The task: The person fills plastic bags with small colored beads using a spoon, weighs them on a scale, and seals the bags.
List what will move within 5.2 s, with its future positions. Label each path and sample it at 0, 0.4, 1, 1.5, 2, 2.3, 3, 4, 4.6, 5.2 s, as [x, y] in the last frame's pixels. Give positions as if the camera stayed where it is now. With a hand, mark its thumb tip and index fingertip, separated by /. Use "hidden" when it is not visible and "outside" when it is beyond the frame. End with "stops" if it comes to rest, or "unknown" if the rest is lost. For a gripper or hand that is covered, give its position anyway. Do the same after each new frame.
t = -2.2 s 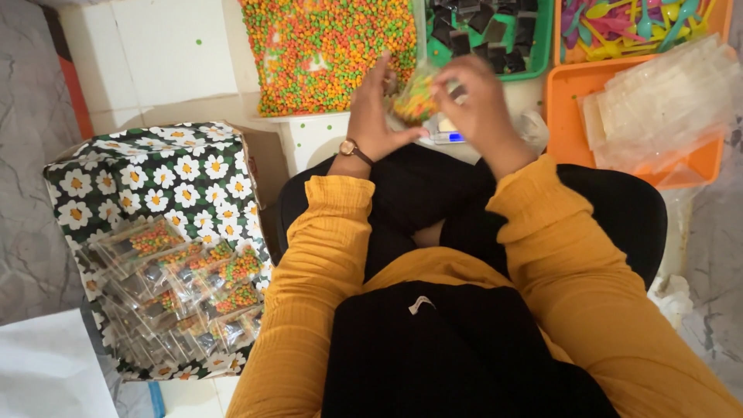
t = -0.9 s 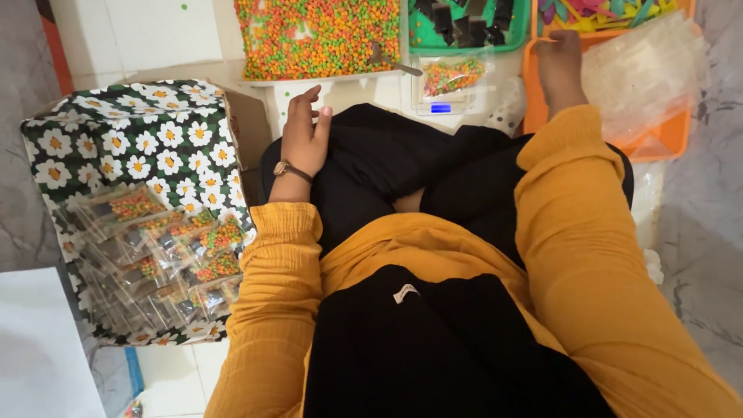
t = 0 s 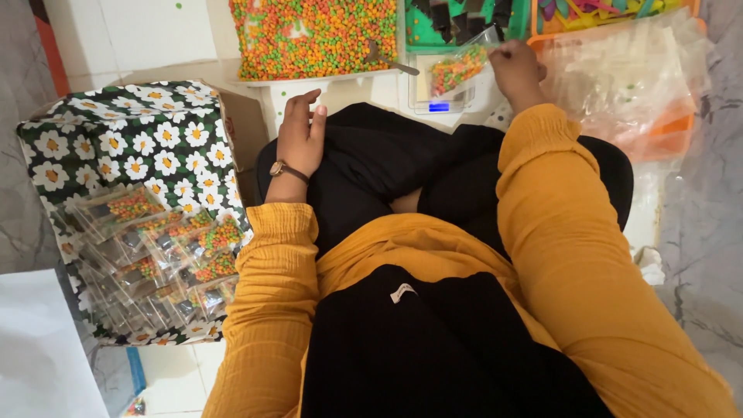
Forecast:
clear bag of colored beads: [457, 70] [466, 50] [409, 99] [390, 101] [344, 85] [325, 61] [325, 49] [377, 96] [399, 181] [405, 249]
small dark sachet: hidden hidden hidden hidden hidden hidden hidden [457, 50] [429, 190] [421, 256]
left hand: [321, 107]/[320, 90] [328, 110]/[320, 92] [436, 119]/[395, 62] [425, 122]/[383, 59] [369, 63]/[325, 61] [352, 54]/[321, 35] [359, 53]/[312, 16] [403, 113]/[374, 59] [429, 207]/[398, 146] [428, 276]/[413, 219]
right hand: [494, 48]/[491, 57] [500, 29]/[504, 37] [409, 118]/[425, 109] [431, 109]/[434, 63] [536, 11]/outside [520, 25]/[512, 22] [486, 23]/[490, 5] [464, 46]/[457, 39] [444, 173]/[440, 167] [428, 236]/[434, 241]

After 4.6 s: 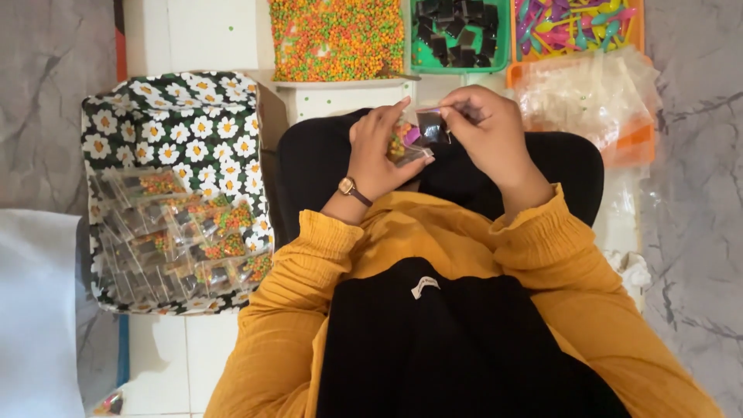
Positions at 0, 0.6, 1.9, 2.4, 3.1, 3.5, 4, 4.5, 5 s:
clear bag of colored beads: [406, 139] [410, 185] [399, 169] [415, 187] [420, 193] [420, 193] [421, 194] [415, 188] [417, 188]
small dark sachet: [433, 125] [425, 175] [401, 160] [417, 180] [421, 184] [421, 184] [422, 186] [418, 178] [419, 178]
left hand: [431, 161]/[408, 98] [430, 211]/[420, 145] [420, 176]/[389, 141] [413, 173]/[418, 166] [415, 173]/[422, 168] [413, 172]/[421, 168] [413, 173]/[421, 170] [397, 169]/[400, 163] [396, 170]/[396, 168]
right hand: [445, 111]/[442, 103] [432, 154]/[437, 159] [406, 178]/[417, 174] [427, 170]/[429, 166] [429, 172]/[426, 175] [431, 171]/[427, 175] [431, 172]/[427, 176] [448, 165]/[447, 170] [451, 161]/[450, 163]

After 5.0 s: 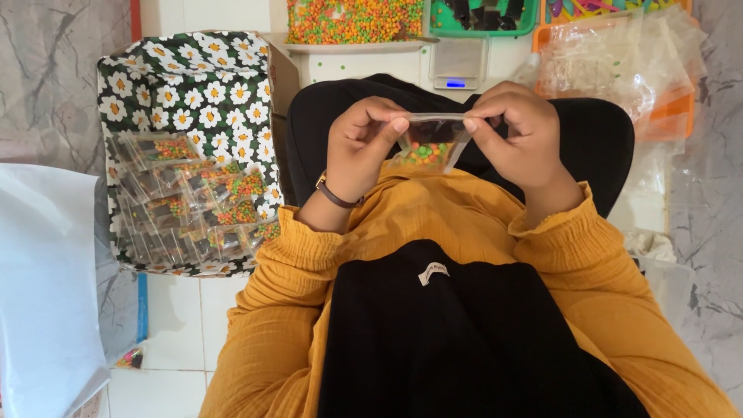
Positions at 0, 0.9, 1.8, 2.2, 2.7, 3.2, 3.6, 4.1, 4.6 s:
clear bag of colored beads: [430, 142] [437, 114] [413, 133] [371, 131] [196, 136] [176, 154] [180, 154] [176, 150] [186, 143]
small dark sachet: [432, 131] [439, 95] [402, 121] [354, 128] [182, 143] hidden hidden hidden hidden
left hand: [408, 120]/[408, 119] [405, 113]/[421, 118] [410, 136]/[391, 89] [350, 133]/[339, 132] [181, 149]/[166, 142] [179, 181]/[150, 138] [217, 170]/[199, 148] [228, 160]/[194, 139] [277, 100]/[277, 93]
right hand: [467, 114]/[466, 115] [433, 132]/[440, 112] [420, 166]/[418, 105] [435, 140]/[433, 72] [592, 60]/[586, 53] [587, 58]/[586, 57] [596, 64]/[589, 60] [605, 56]/[602, 53] [695, 89]/[696, 77]

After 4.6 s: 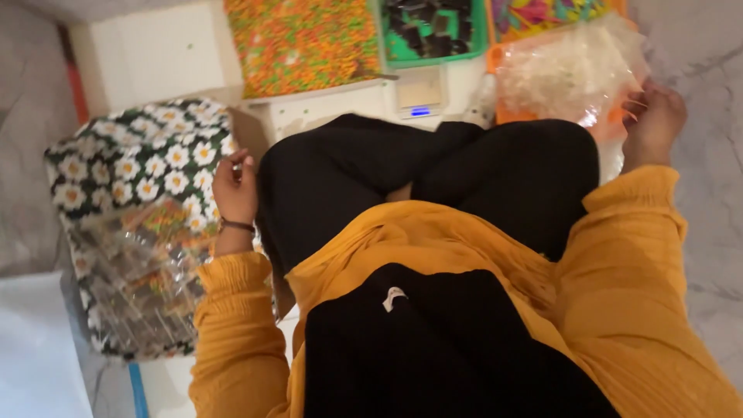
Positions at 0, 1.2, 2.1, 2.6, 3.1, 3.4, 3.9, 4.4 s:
empty clear zip bag: hidden hidden [620, 58] [436, 172] [432, 183] [439, 191] [437, 190] [424, 169]
left hand: [246, 161]/[245, 153] [313, 134]/[312, 138] [314, 140]/[311, 136] [467, 224]/[438, 121] [440, 214]/[430, 148] [457, 220]/[437, 145] [448, 213]/[446, 156] [441, 197]/[422, 130]
right hand: [649, 96]/[648, 84] [551, 100]/[567, 57] [628, 53]/[643, 40] [437, 177]/[428, 156] [438, 171]/[433, 172] [435, 184]/[428, 175] [441, 179]/[437, 171] [431, 190]/[433, 185]

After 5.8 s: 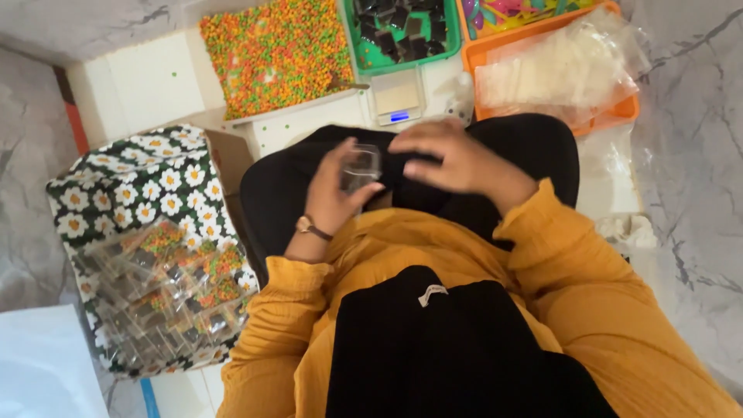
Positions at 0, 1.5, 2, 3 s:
empty clear zip bag: [361, 170] [300, 157] [346, 178] [334, 203]
pink plastic spoon: hidden outside [390, 156] [328, 210]
left hand: [381, 187]/[352, 137] [286, 153]/[269, 123] [369, 191]/[331, 148] [359, 213]/[319, 179]
right hand: [407, 170]/[392, 149] [520, 3]/outside [412, 157]/[420, 135] [341, 243]/[320, 214]

